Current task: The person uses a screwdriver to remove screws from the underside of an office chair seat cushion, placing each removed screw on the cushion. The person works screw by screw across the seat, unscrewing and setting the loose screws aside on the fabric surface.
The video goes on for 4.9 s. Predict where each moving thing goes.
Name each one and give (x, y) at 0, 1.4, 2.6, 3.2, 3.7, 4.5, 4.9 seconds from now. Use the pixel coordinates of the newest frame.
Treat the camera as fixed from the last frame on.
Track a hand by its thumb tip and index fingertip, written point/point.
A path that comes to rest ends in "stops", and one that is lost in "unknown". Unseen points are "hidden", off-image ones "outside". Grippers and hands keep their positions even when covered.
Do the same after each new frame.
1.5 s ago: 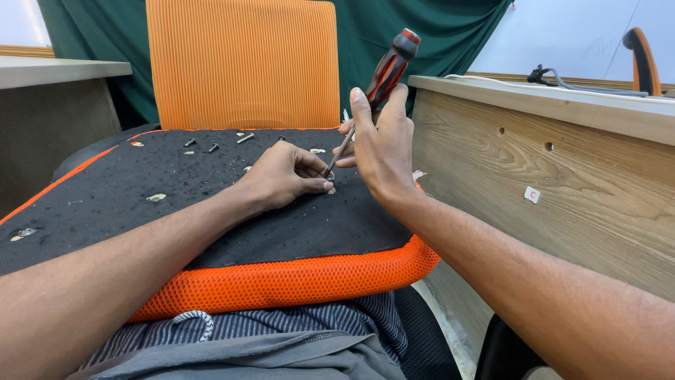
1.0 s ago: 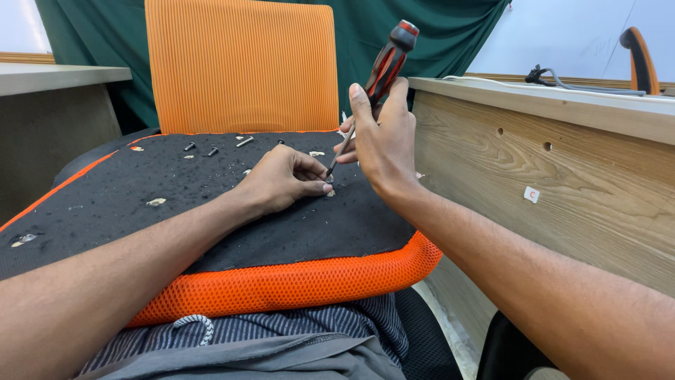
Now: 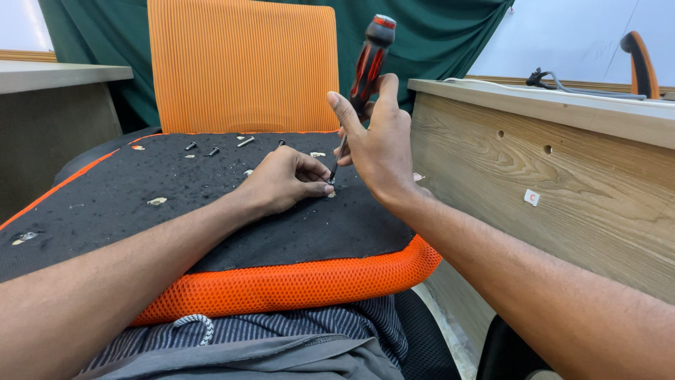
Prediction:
red and black screwdriver: (360, 94) (352, 93) (341, 92) (334, 90) (340, 93) (356, 95) (358, 95)
right hand: (330, 98)/(359, 94) (323, 97)/(354, 92) (326, 101)/(337, 100) (321, 103)/(323, 96) (329, 102)/(334, 97) (343, 83)/(364, 68) (346, 101)/(359, 105)

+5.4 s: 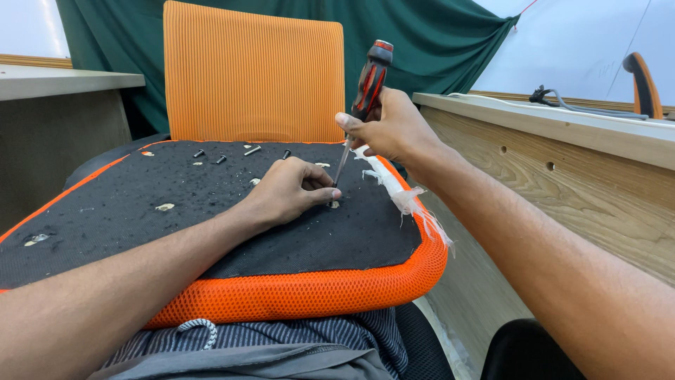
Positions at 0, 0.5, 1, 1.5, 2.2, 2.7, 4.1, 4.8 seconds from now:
left hand: (338, 196)/(332, 191) (333, 205)/(330, 190) (333, 205)/(331, 193) (324, 204)/(331, 188) (331, 207)/(324, 202) stops
right hand: (344, 120)/(358, 123) (349, 119)/(355, 123) (349, 120)/(350, 123) (349, 112)/(349, 111) (347, 121)/(369, 124) (349, 117)/(365, 111) (337, 127)/(341, 120) (351, 127)/(363, 130)

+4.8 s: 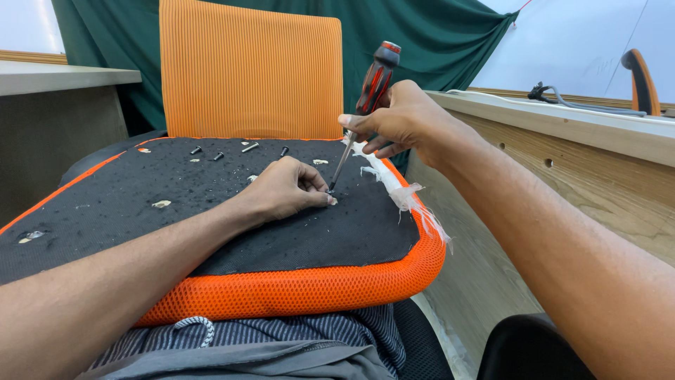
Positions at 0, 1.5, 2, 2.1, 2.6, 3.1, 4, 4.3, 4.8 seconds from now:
left hand: (329, 203)/(322, 201) (329, 204)/(322, 202) (331, 205)/(322, 202) (330, 204)/(323, 202) (329, 205)/(322, 202) (329, 204)/(322, 201) (330, 205)/(323, 201) (326, 207)/(321, 200) (321, 203)/(324, 186)
right hand: (349, 123)/(362, 126) (347, 116)/(353, 116) (342, 116)/(355, 117) (341, 113)/(351, 113) (339, 113)/(349, 100) (345, 109)/(362, 104) (365, 90)/(400, 82) (358, 84)/(370, 68) (353, 80)/(366, 68)

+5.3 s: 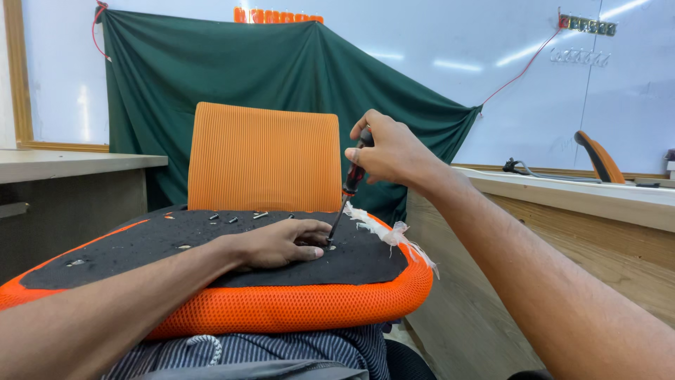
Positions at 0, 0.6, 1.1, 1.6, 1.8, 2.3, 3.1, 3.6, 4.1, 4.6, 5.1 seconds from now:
right hand: (345, 151)/(357, 138) (347, 146)/(369, 134) (354, 145)/(378, 140) (345, 141)/(364, 132) (350, 144)/(364, 137) (352, 148)/(365, 136) (350, 146)/(358, 128) (350, 138)/(373, 138) (355, 141)/(376, 133) (353, 139)/(371, 138) (363, 140)/(383, 144)

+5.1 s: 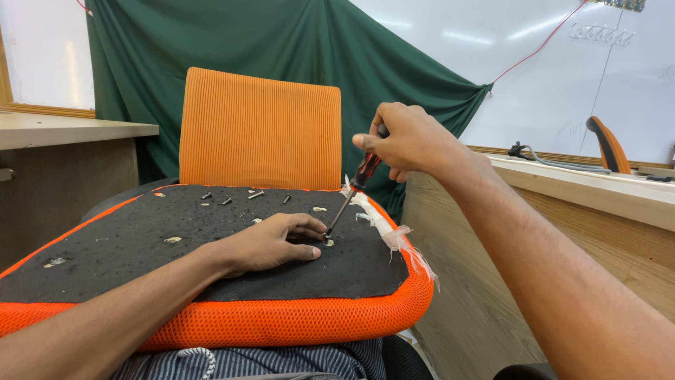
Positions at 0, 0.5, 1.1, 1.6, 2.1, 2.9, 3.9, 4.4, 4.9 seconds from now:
left hand: (317, 253)/(322, 231) (317, 254)/(323, 232) (317, 255)/(324, 233) (317, 255)/(324, 233) (317, 255)/(324, 233) (316, 253)/(323, 232) (310, 255)/(322, 242) stops
right hand: (362, 139)/(382, 143) (363, 146)/(386, 142) (360, 145)/(367, 137) (366, 145)/(388, 143) (358, 145)/(371, 137) (361, 140)/(380, 141) (364, 140)/(381, 141) (364, 135)/(373, 138) (356, 142)/(369, 134)

